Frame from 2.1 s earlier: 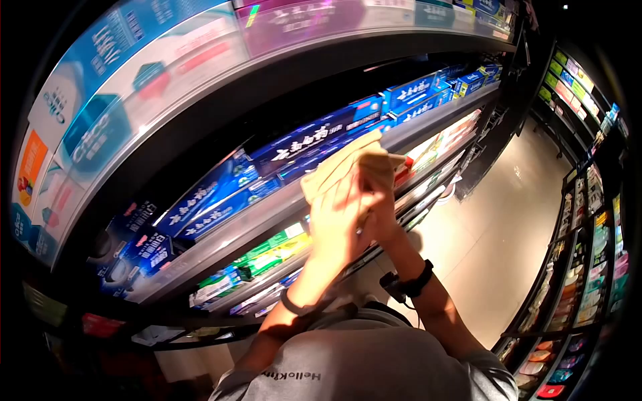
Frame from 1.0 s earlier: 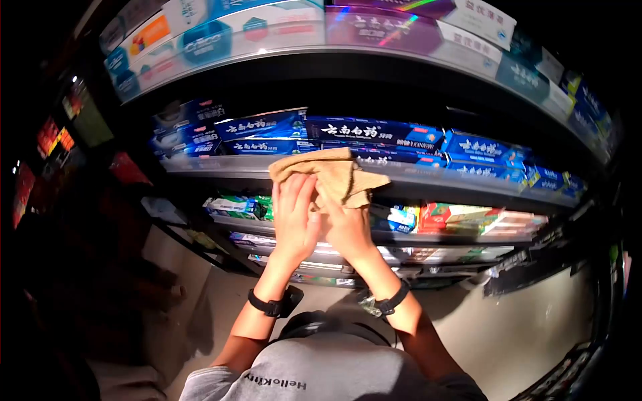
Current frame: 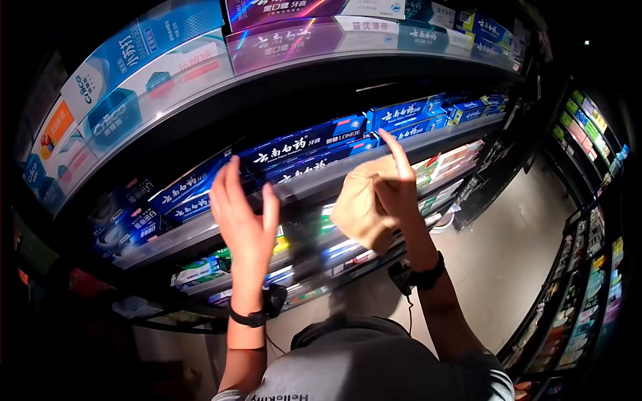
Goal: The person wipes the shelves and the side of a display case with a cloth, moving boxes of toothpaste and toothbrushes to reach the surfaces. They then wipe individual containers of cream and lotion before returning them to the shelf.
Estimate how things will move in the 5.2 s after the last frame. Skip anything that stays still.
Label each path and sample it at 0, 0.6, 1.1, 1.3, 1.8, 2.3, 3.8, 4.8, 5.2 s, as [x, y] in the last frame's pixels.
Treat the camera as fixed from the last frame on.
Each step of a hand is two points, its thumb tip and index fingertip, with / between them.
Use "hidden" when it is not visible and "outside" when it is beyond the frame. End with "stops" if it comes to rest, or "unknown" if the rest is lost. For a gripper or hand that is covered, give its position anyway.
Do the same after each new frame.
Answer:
tan cleaning cloth: [365, 204] [370, 188] [395, 163] [394, 163] [387, 163] [403, 153] [240, 208] [281, 226] [262, 230]
dark navy toothpaste box: [306, 143] [312, 142] [324, 139] stops
blue toothpaste box with green emblem: [191, 183] [191, 183] [191, 183] [191, 183] [191, 183] [191, 183] [202, 185] [213, 179] [213, 179]
light blue toothpaste box: [404, 114] [404, 114] [413, 110] [413, 112] [417, 114] [420, 113] [407, 115] stops
left hand: [265, 182]/[235, 156] [273, 169]/[246, 147] [281, 169]/[257, 137] [287, 168]/[283, 133] [290, 164]/[281, 135] [288, 164]/[280, 134] [199, 190]/[177, 164] [211, 196]/[202, 150] [208, 201]/[204, 151]
right hand: [379, 172]/[385, 130] [378, 165]/[377, 126] [395, 132]/[398, 98] [397, 135]/[401, 98] [389, 141]/[397, 101] [403, 121]/[395, 97] [220, 173]/[225, 168] [298, 206]/[288, 190] [265, 221]/[260, 194]

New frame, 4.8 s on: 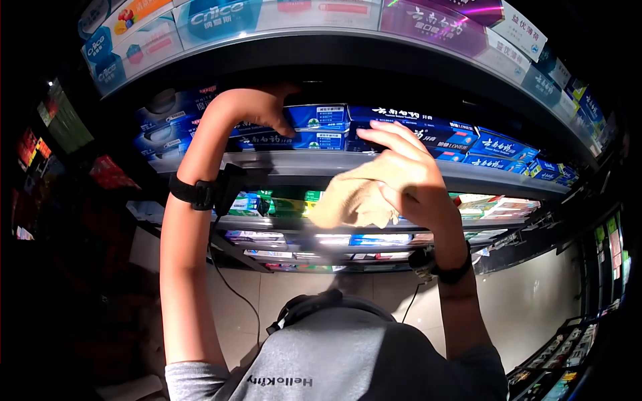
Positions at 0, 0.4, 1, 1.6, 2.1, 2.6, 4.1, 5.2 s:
tan cleaning cloth: [356, 196] [332, 192] [340, 193] [318, 187] [318, 179] [318, 180] [312, 181] [366, 199]
blue toothpaste box with green emblem: [291, 120] [289, 122] [289, 127] [275, 132] [262, 130] [267, 129] [282, 124] [323, 116]
left hand: [289, 136]/[295, 88] [285, 139]/[298, 89] [291, 152]/[301, 110] [287, 117]/[279, 84] [208, 108]/[232, 96] [225, 104]/[229, 86] [236, 126]/[237, 90] [343, 136]/[346, 99]
right hand: [383, 184]/[378, 165] [341, 184]/[346, 155] [354, 184]/[352, 158] [342, 176]/[344, 153] [335, 163]/[346, 142] [338, 162]/[345, 144] [334, 173]/[347, 151] [386, 196]/[393, 175]

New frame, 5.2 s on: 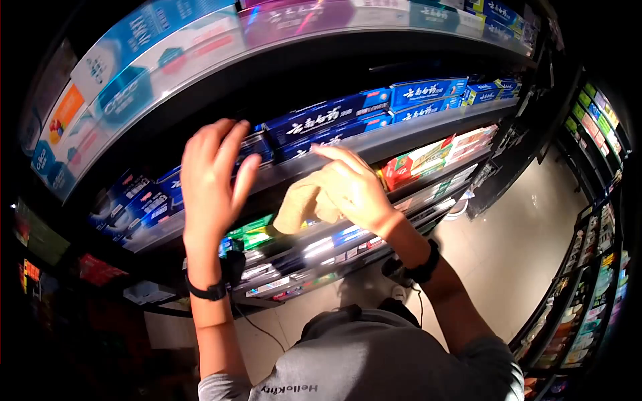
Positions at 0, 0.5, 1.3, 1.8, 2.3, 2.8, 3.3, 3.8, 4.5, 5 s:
tan cleaning cloth: [309, 198] [449, 170] [471, 126] [461, 127] [457, 131] [458, 132] [468, 122] [469, 121] [471, 117] [473, 137]
left hand: [257, 153]/[245, 121] [420, 160]/[414, 147] [462, 121]/[464, 96] [456, 95]/[438, 65] [455, 96]/[436, 66] [457, 97]/[441, 67] [455, 91]/[430, 67] [457, 93]/[435, 67] [455, 92]/[435, 66] [444, 80]/[433, 60]
right hand: [327, 187]/[324, 166] [463, 153]/[460, 128] [474, 125]/[472, 115] [468, 124]/[466, 114] [467, 130]/[465, 116] [471, 130]/[467, 117] [477, 115]/[474, 109] [476, 111]/[474, 106] [479, 108]/[477, 97] [462, 116]/[455, 90]

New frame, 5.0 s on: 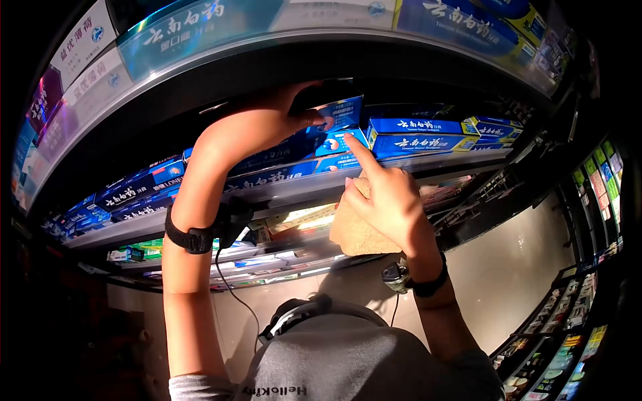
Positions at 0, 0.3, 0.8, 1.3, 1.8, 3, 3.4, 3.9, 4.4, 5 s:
tan cleaning cloth: [356, 223] [353, 221] [352, 216] [385, 207] [436, 201] [499, 195] [497, 229] [424, 202] [474, 183] [413, 207]
light blue toothpaste box: [286, 132] [288, 146] [291, 146] [301, 145] [281, 147] stops
left hand: [320, 120]/[316, 80] [320, 126]/[315, 89] [326, 138]/[327, 94] [329, 138]/[326, 83] [400, 149]/[404, 124] [494, 131]/[488, 113] [491, 238]/[492, 201] [407, 217]/[413, 192] [463, 197]/[466, 164] [409, 227]/[402, 195]
right hand: [352, 182]/[355, 134] [354, 182]/[355, 141] [359, 175]/[380, 127] [403, 168]/[438, 129] [448, 169]/[474, 139] [504, 170]/[514, 148] [511, 205]/[508, 197] [432, 195]/[435, 174] [475, 183]/[475, 165] [422, 213]/[416, 194]

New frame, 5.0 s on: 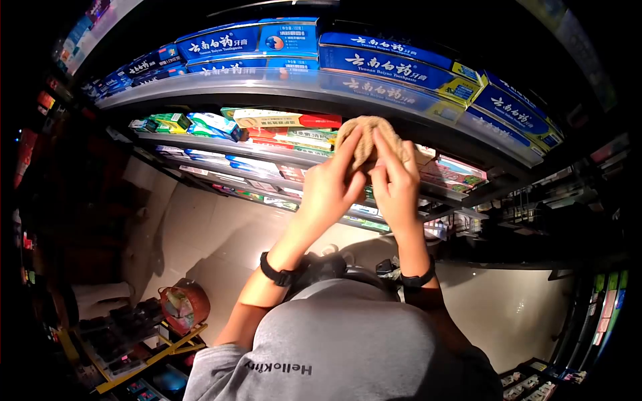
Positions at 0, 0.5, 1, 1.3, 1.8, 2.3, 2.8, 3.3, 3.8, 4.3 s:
tan cleaning cloth: [369, 145] [381, 195] [328, 178] [315, 174] [305, 176] [311, 172] [314, 173] [315, 170] [321, 158] [310, 160]
red and green toothpaste box: [283, 118] [283, 118] [282, 118] [277, 120] [270, 123] [290, 118] stops
left hand: [358, 168]/[357, 124] [305, 160]/[293, 137] [255, 117]/[237, 98] [249, 120]/[233, 97] [238, 127]/[222, 97] [259, 109]/[256, 100] [250, 98]/[253, 95] [241, 92]/[247, 93] [240, 83]/[244, 81] [245, 89]/[248, 86]
right hand: [382, 162]/[376, 131] [393, 173]/[390, 155] [324, 138]/[338, 119] [317, 137]/[334, 119] [316, 146]/[340, 120] [316, 131]/[335, 112] [317, 136]/[336, 118] [327, 133]/[345, 114] [330, 125]/[343, 106] [322, 127]/[342, 103]

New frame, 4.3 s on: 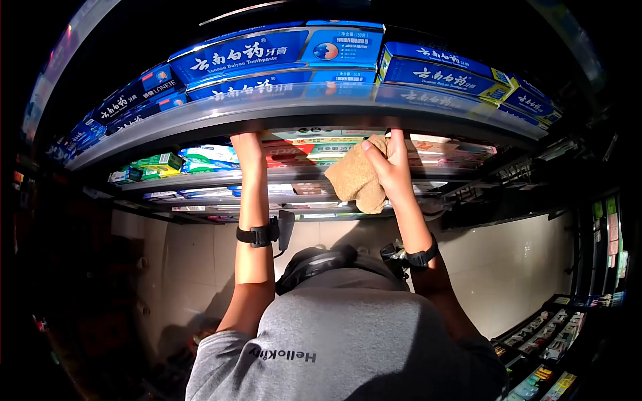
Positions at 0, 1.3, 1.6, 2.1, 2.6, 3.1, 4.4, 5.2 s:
tan cleaning cloth: [357, 176] [372, 195] [385, 206] [431, 209] [511, 146] [521, 151] [498, 174] [448, 179]
left hand: [253, 110]/[253, 105] [225, 116]/[243, 107] [285, 165]/[277, 151] [420, 210]/[424, 173] [497, 175]/[516, 143] [510, 167]/[525, 145] [486, 188]/[501, 174] [446, 195]/[448, 178]
right hand: [365, 140]/[376, 111] [369, 162]/[388, 128] [397, 205]/[393, 172] [454, 219]/[450, 220] [511, 159]/[519, 139] [518, 163]/[532, 143] [500, 176]/[513, 160] [452, 197]/[451, 176]

